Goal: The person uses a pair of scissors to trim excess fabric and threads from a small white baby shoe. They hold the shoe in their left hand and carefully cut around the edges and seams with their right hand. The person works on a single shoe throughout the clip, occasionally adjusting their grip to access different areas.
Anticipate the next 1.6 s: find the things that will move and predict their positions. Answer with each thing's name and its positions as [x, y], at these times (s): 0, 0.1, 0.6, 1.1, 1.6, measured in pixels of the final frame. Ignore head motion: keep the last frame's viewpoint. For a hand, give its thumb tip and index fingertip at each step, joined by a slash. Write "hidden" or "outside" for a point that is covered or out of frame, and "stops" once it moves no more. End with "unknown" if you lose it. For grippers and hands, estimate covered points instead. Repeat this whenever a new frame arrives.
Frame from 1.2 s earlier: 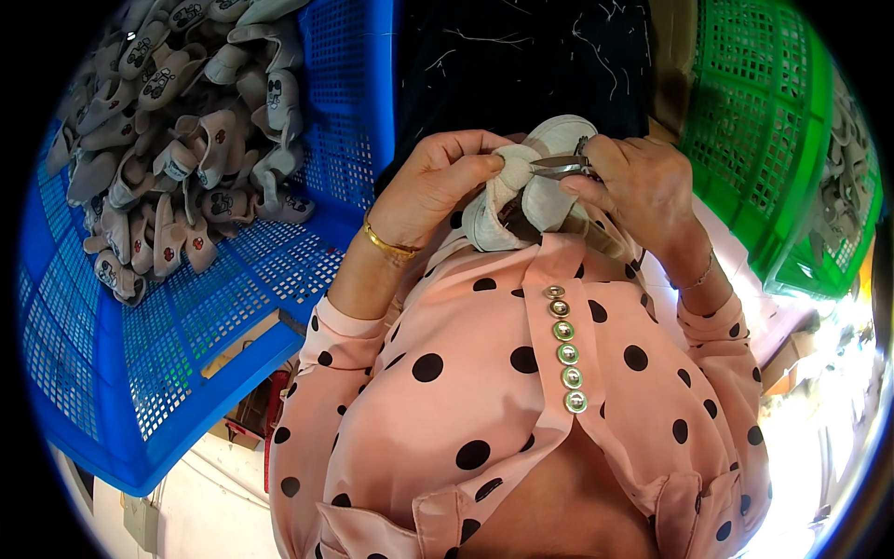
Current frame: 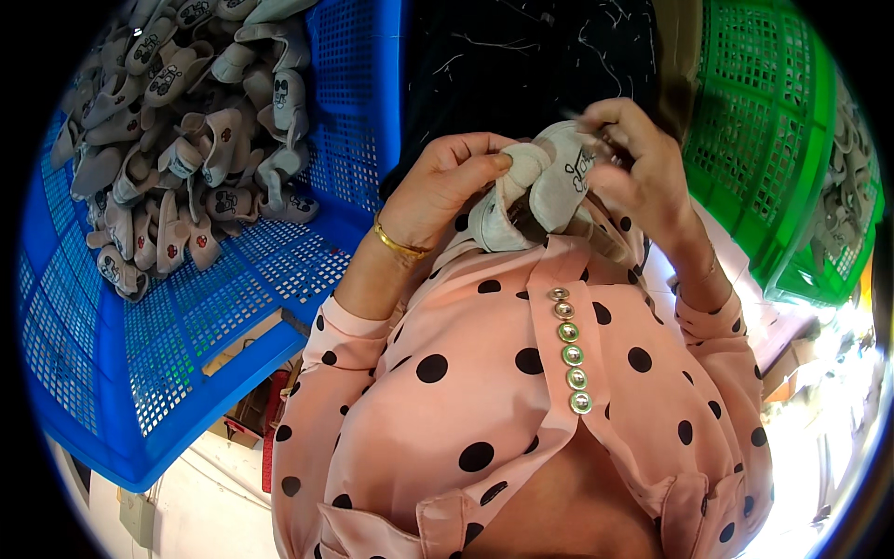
small white baby shoe: [534, 186] [525, 205] [538, 191] [555, 151] [574, 85]
small metal scissors: [601, 137] [556, 168] [566, 137] [555, 101] [668, 78]
left hand: [509, 158]/[532, 156] [513, 162]/[533, 158] [524, 182]/[533, 164] [500, 113]/[514, 92] [516, 55]/[521, 5]
right hand: [569, 163]/[581, 131] [550, 173]/[558, 135] [551, 155]/[564, 153] [560, 111]/[569, 93] [626, 71]/[624, 91]

